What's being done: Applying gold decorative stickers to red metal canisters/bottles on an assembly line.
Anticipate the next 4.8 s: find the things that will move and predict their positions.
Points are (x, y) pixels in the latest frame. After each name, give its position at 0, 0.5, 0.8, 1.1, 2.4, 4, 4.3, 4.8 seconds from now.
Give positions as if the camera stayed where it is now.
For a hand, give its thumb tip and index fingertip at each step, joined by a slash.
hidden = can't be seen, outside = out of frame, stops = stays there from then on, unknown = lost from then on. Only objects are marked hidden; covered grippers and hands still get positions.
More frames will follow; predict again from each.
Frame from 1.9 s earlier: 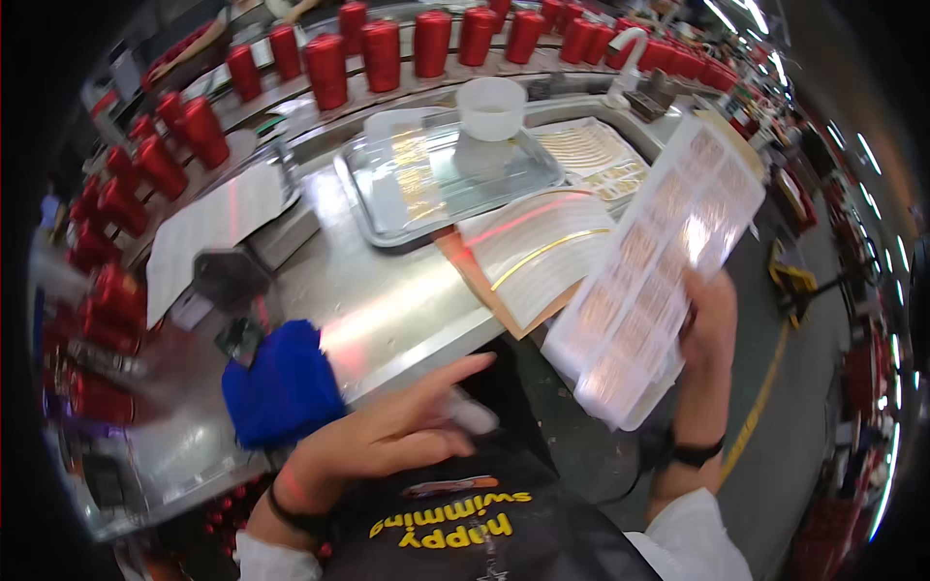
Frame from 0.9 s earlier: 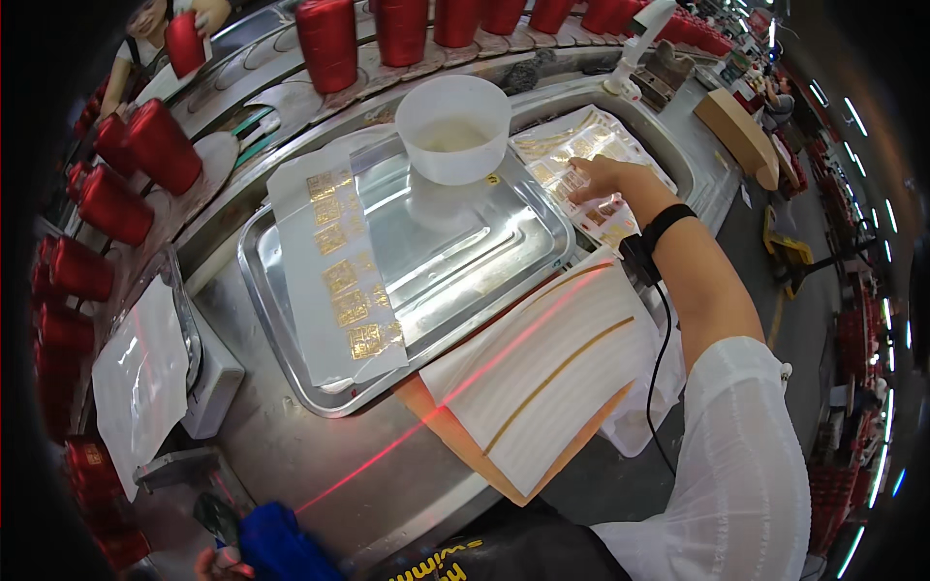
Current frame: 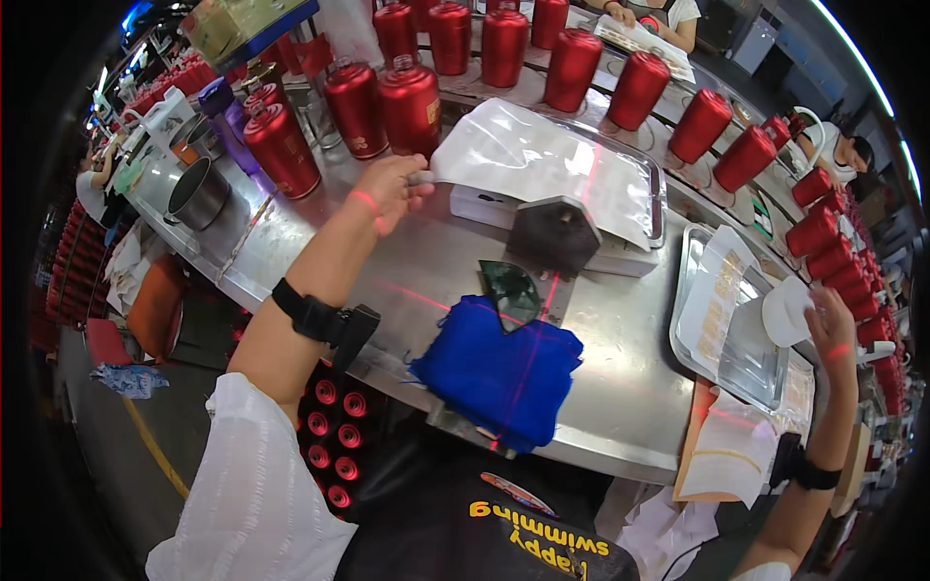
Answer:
blank white cover paper: (549, 167) (549, 167) (535, 167) (552, 175) (555, 179) (732, 212) (808, 486) (678, 535)
left hand: (424, 159)/(423, 161) (435, 173)/(436, 169) (444, 166)/(448, 163) (450, 159)/(454, 157) (481, 148)/(481, 146) (430, 310)/(441, 261) (464, 374)/(460, 326) (449, 353)/(456, 316)
right hand: (812, 310)/(816, 297) (511, 148)/(510, 132) (465, 149)/(486, 141) (484, 141)/(496, 148) (481, 138)/(485, 145) (793, 246)/(790, 215) (804, 529)/(810, 517) (674, 556)/(667, 557)

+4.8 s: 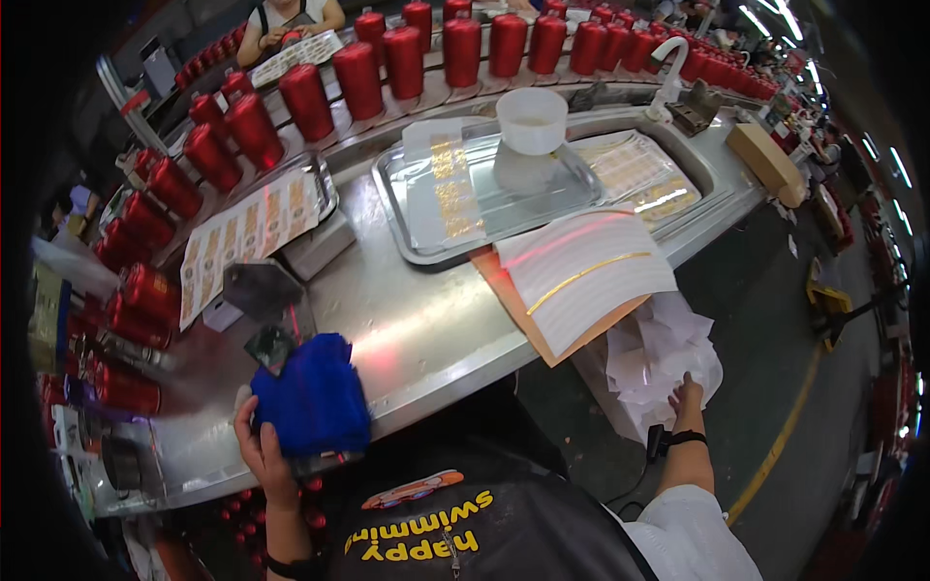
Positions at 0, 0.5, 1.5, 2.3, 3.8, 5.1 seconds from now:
white decal strip with gold square labels: (446, 184) (446, 184) (446, 192) (434, 194) (405, 186) (418, 213)
left hand: (266, 426)/(255, 399) (273, 427)/(262, 407) (288, 435)/(277, 413) stops
right hand: (686, 375)/(683, 380) (593, 203)/(583, 187) (446, 163)/(435, 153) (449, 183)/(436, 176) (431, 248)/(435, 245) (547, 151)/(548, 139)

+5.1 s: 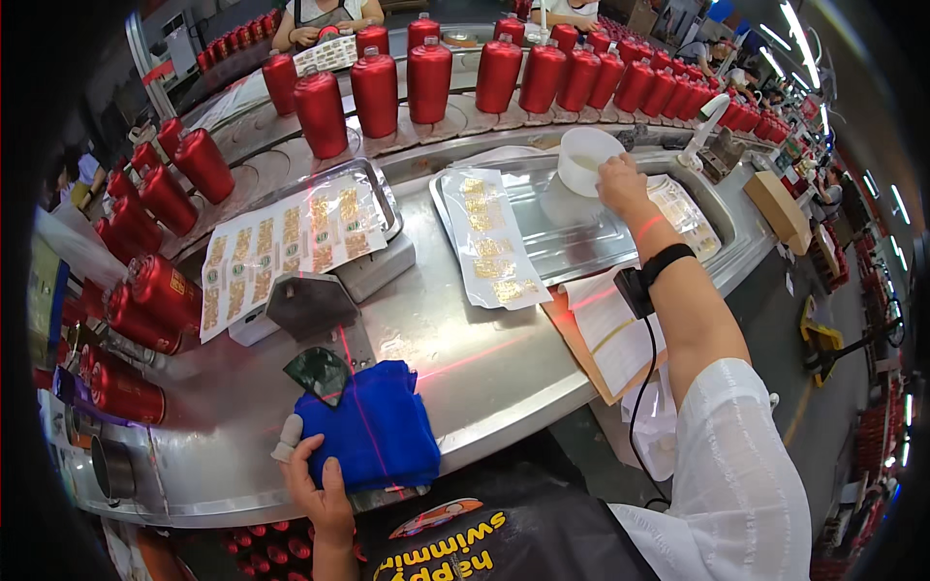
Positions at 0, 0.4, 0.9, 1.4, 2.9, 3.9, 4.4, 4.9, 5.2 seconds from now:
translucent white plastic bowl: (590, 161) (563, 133) (533, 120) (453, 140) (128, 462) stops
left hand: (331, 462)/(318, 440) (329, 464)/(318, 440) (349, 463)/(323, 433) (296, 462)/(295, 445) (149, 524)/(154, 478) (262, 469)/(250, 451) (254, 467)/(246, 454) (248, 457)/(238, 441) (234, 467)/(223, 452)
right hand: (603, 187)/(604, 175) (575, 141)/(580, 129) (579, 122)/(561, 117) (518, 160)/(528, 151) (425, 404)/(413, 382) (474, 413)/(466, 397) (470, 424)/(463, 410) (501, 441)/(492, 430) (706, 282)/(695, 276)

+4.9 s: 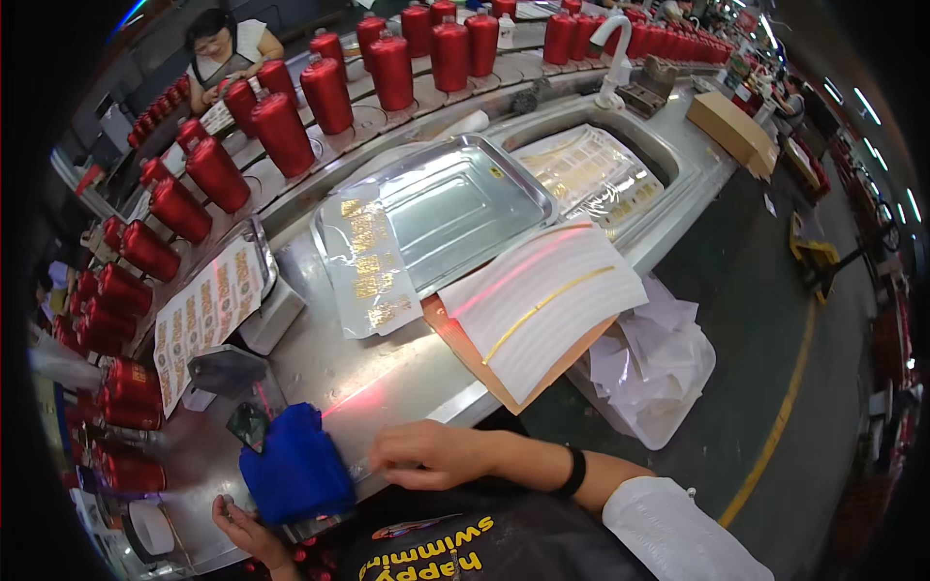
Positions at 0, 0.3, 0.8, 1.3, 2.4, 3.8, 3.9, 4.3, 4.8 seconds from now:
white decal sheet with two rows of gold labels: (578, 168) (578, 168) (569, 180) (578, 184) (573, 175) (570, 166) (568, 166) (563, 160) (562, 156)
left hand: (227, 506)/(219, 494) (223, 516)/(215, 505) (228, 520)/(221, 520) stops
right hand: (393, 473)/(381, 464) (604, 255)/(593, 248) (596, 196)/(580, 183) (605, 193)/(597, 181) (592, 166)/(600, 175) (591, 163)/(593, 170) (590, 162)/(591, 169) (584, 150)/(584, 160) (583, 152)/(582, 157)

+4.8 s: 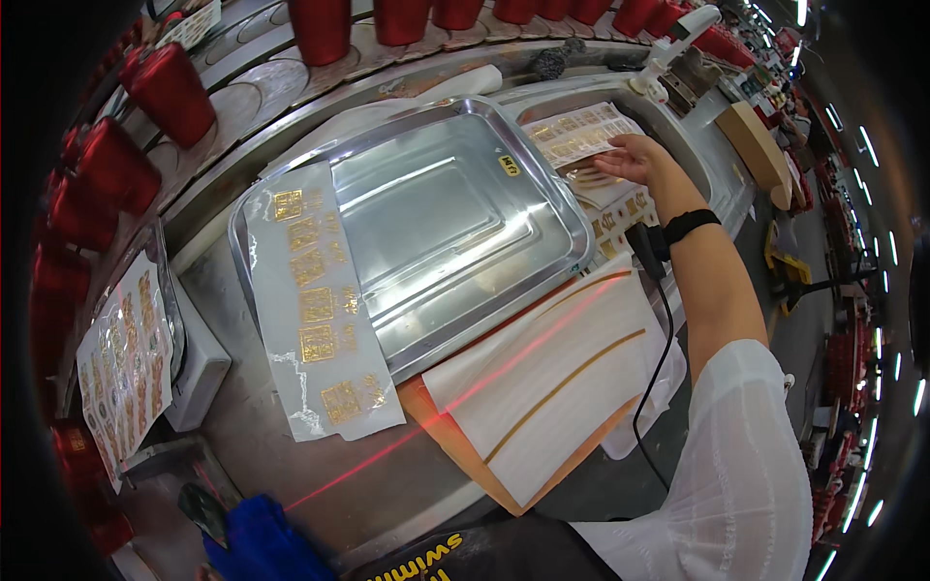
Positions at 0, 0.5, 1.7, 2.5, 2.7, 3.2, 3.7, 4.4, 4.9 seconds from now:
white decal sheet with two rows of gold labels: (580, 135) (582, 138) (577, 131) (609, 132) (623, 139) (587, 146) (574, 138) (578, 137) (590, 134)
left hand: (209, 571)/(202, 569) (209, 573)/(206, 571) outside (278, 362)/(251, 317) (284, 361)/(259, 321) (261, 354)/(250, 322) (256, 315)/(267, 306) (266, 295)/(284, 280) (270, 309)/(275, 269)
right hand: (609, 139)/(604, 143) (603, 150)/(598, 147) (595, 159)/(601, 158) (640, 150)/(630, 132) (650, 156)/(639, 136) (613, 155)/(606, 149) (598, 156)/(594, 157) (597, 153)/(595, 153) (598, 146)/(590, 140)

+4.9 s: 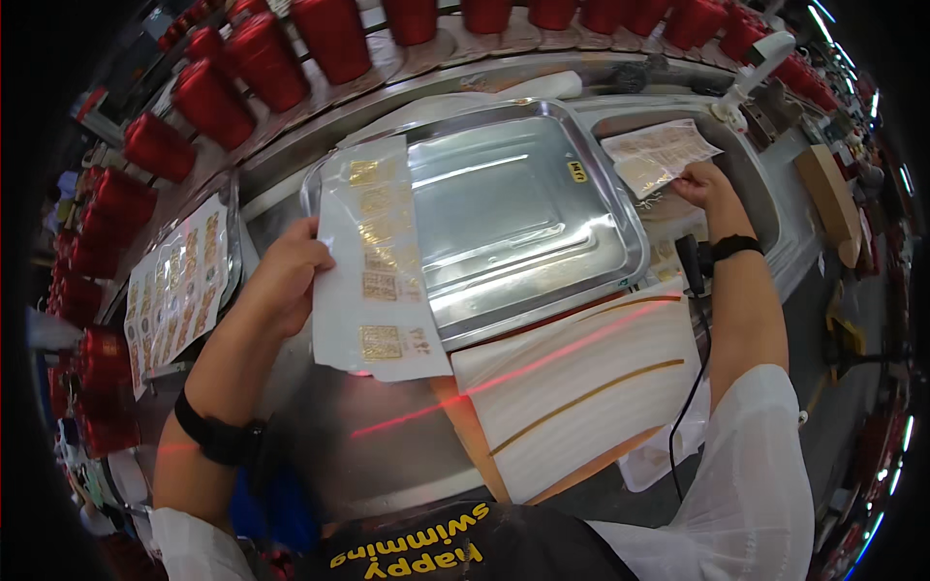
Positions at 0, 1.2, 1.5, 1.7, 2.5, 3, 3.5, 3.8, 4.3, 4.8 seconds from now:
white decal sheet with two rows of gold labels: (658, 155) (425, 182) (409, 236) hidden hidden hidden hidden hidden hidden hidden
white decal strip with gold square labels: (375, 259) (231, 253) (293, 236) (357, 218) (385, 226) (400, 219) (397, 221) (396, 210) (393, 207) (367, 236)
left hand: (321, 268)/(334, 234) (182, 276)/(190, 204) (242, 254)/(253, 184) (296, 233)/(304, 167) (339, 230)/(346, 186) (348, 217)/(355, 175) (320, 196)/(309, 169) (325, 183)/(315, 161) (340, 184)/(345, 164) (298, 201)/(299, 169)
right hand: (665, 168)/(658, 162) (458, 175)/(437, 158) (428, 207)/(421, 193) (485, 184)/(487, 168) (529, 183)/(524, 181) (452, 180)/(442, 168) (431, 172)/(430, 156) (413, 170)/(408, 168) (414, 171)/(404, 164) (651, 148)/(643, 144)

